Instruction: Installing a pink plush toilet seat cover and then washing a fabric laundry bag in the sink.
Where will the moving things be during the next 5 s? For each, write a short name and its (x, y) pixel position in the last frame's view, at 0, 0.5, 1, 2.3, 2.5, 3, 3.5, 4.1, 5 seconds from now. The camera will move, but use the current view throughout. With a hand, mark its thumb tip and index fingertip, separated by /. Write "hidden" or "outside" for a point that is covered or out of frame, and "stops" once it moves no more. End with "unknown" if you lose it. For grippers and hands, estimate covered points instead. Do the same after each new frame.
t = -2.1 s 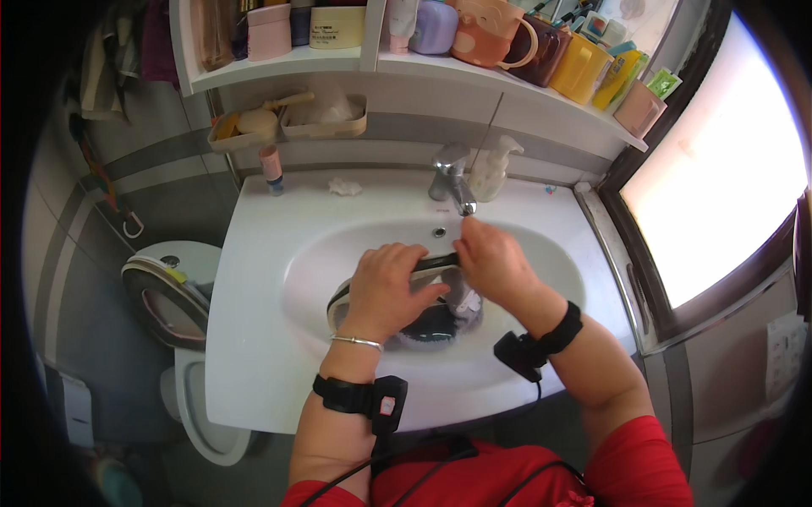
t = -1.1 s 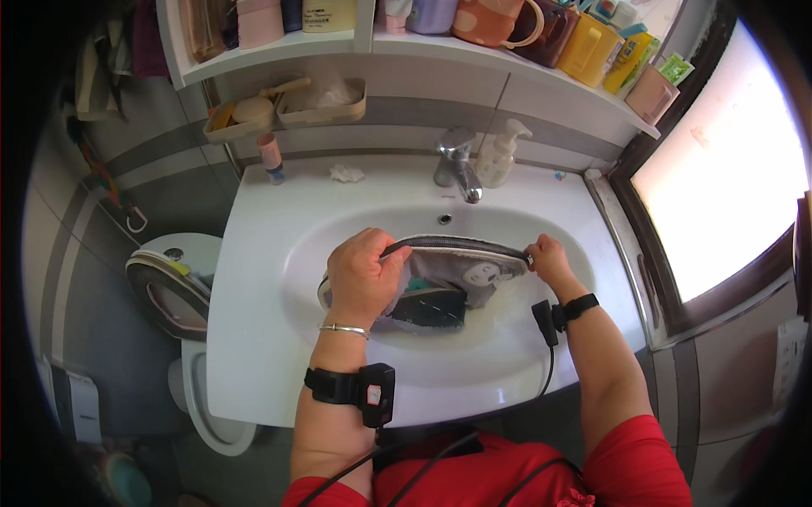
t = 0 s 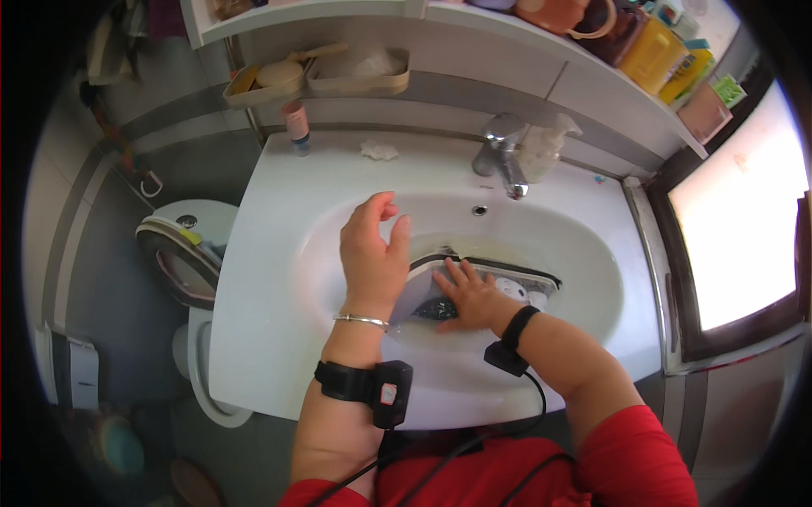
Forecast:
gray plush fabric cover with black trim: (447, 289) (443, 295) (475, 293) (461, 265) (464, 298) (453, 297) (455, 273) (461, 287) (456, 277)
left hand: (401, 218)/(389, 196) (420, 226)/(409, 207) (458, 290)/(457, 264) (443, 280)/(432, 241) (439, 310)/(452, 255) (437, 304)/(433, 275) (444, 278)/(434, 254) (435, 323)/(438, 277) (436, 292)/(431, 255)
right hand: (442, 324)/(437, 271) (466, 274)/(451, 256) (503, 296)/(490, 270) (474, 279)/(482, 256) (471, 296)/(486, 274) (457, 307)/(467, 272) (472, 271)/(479, 255) (462, 325)/(474, 271) (467, 296)/(474, 269)

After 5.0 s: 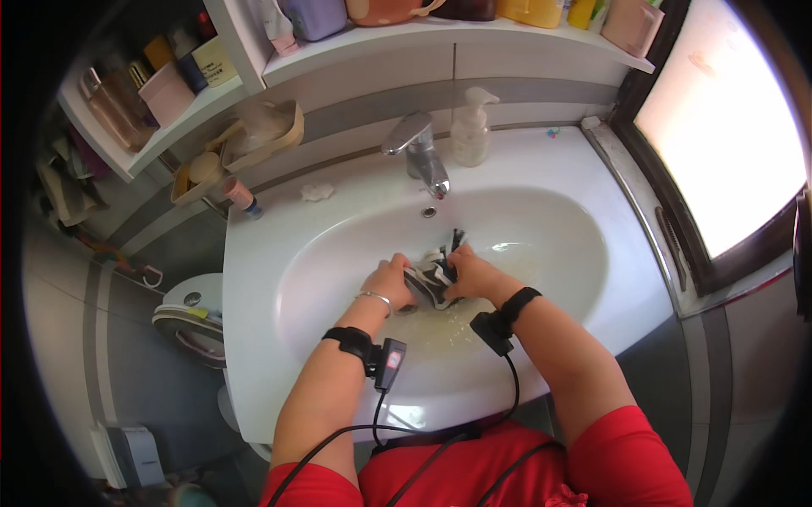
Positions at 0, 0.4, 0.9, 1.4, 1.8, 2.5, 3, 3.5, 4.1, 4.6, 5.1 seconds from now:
gray plush fabric cover with black trim: (431, 279) (431, 300) (431, 285) (422, 280) (446, 308) (440, 296) (436, 293) (433, 301) (424, 278) (429, 291) (427, 277)
left hand: (416, 299)/(402, 265) (432, 338)/(405, 271) (427, 295)/(413, 281) (422, 298)/(406, 270) (449, 341)/(427, 292) (420, 298)/(420, 296) (411, 312)/(391, 294) (415, 311)/(410, 279) (410, 294)/(401, 273) (418, 326)/(399, 284) (414, 293)/(404, 273)
right hand: (446, 294)/(448, 266) (447, 340)/(438, 284) (432, 297)/(440, 267) (431, 297)/(433, 267) (453, 315)/(439, 288) (443, 262)/(443, 255) (455, 294)/(460, 274) (450, 306)/(435, 271) (440, 273)/(440, 255) (442, 314)/(453, 267) (449, 280)/(440, 261)

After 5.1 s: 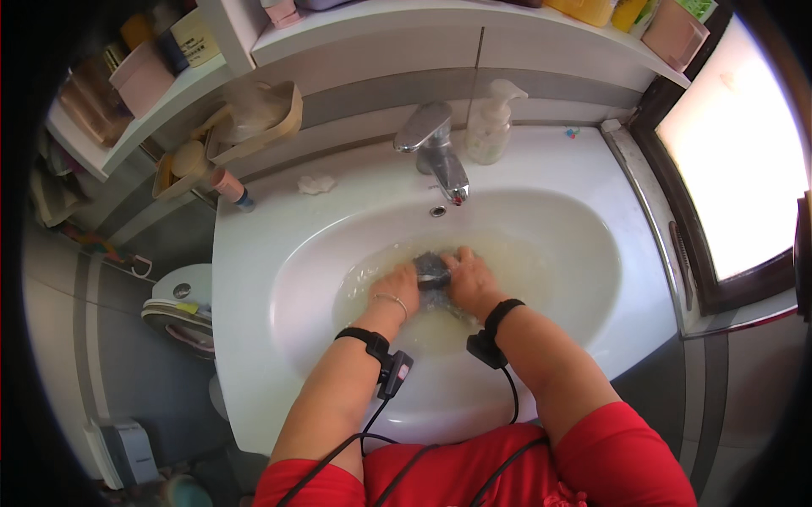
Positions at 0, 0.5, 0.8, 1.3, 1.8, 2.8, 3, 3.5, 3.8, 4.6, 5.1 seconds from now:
gray plush fabric cover with black trim: (431, 276) (418, 279) (423, 310) (431, 297) (426, 274) (425, 289) (426, 285) (423, 277) (413, 287) (399, 291) (407, 307)
left hand: (417, 292)/(407, 270) (420, 288)/(394, 264) (416, 330)/(394, 287) (406, 312)/(406, 290) (413, 302)/(397, 273) (383, 315)/(367, 266) (389, 320)/(378, 269) (370, 300)/(367, 260) (344, 290)/(337, 253) (306, 275)/(309, 251) (295, 276)/(299, 255)
right hand: (454, 281)/(445, 260) (444, 281)/(444, 262) (451, 325)/(445, 285) (447, 298)/(442, 279) (446, 262)/(446, 249) (448, 326)/(435, 271) (446, 324)/(433, 274) (450, 290)/(439, 270) (469, 285)/(472, 270) (500, 263)/(495, 251) (517, 285)/(515, 281)

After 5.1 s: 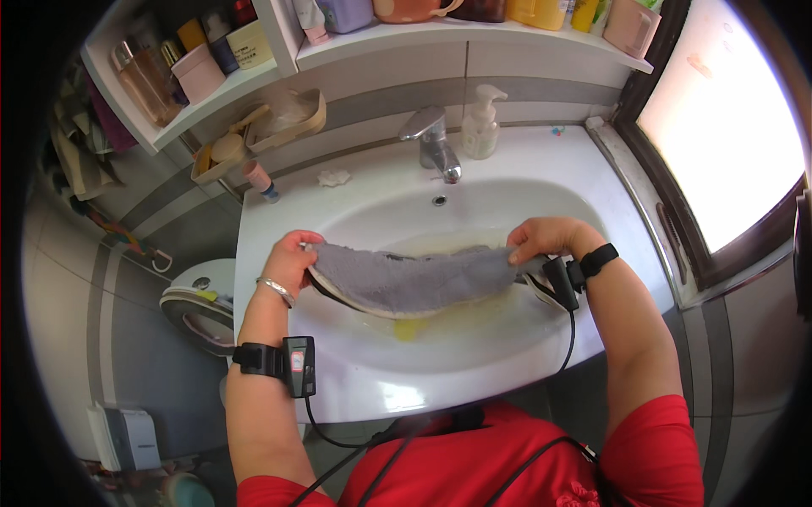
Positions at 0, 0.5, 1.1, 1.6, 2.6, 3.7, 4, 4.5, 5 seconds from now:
gray plush fabric cover with black trim: (414, 280) (421, 280) (432, 278) (433, 272) (447, 263) (429, 291) (434, 281) (419, 285) (446, 287)
left hand: (314, 253)/(319, 236) (327, 282)/(332, 257) (359, 301)/(367, 287) (378, 277)/(370, 262) (420, 271)/(424, 244) (423, 321)/(407, 273) (420, 285)/(411, 261) (421, 284)/(386, 239) (433, 338)/(422, 293)
right hand: (512, 260)/(511, 259) (520, 292)/(501, 275) (502, 263)/(492, 226) (484, 248)/(476, 231) (474, 265)/(468, 254) (442, 313)/(426, 265) (450, 277)/(441, 259) (440, 281)/(424, 269) (441, 312)/(445, 272)

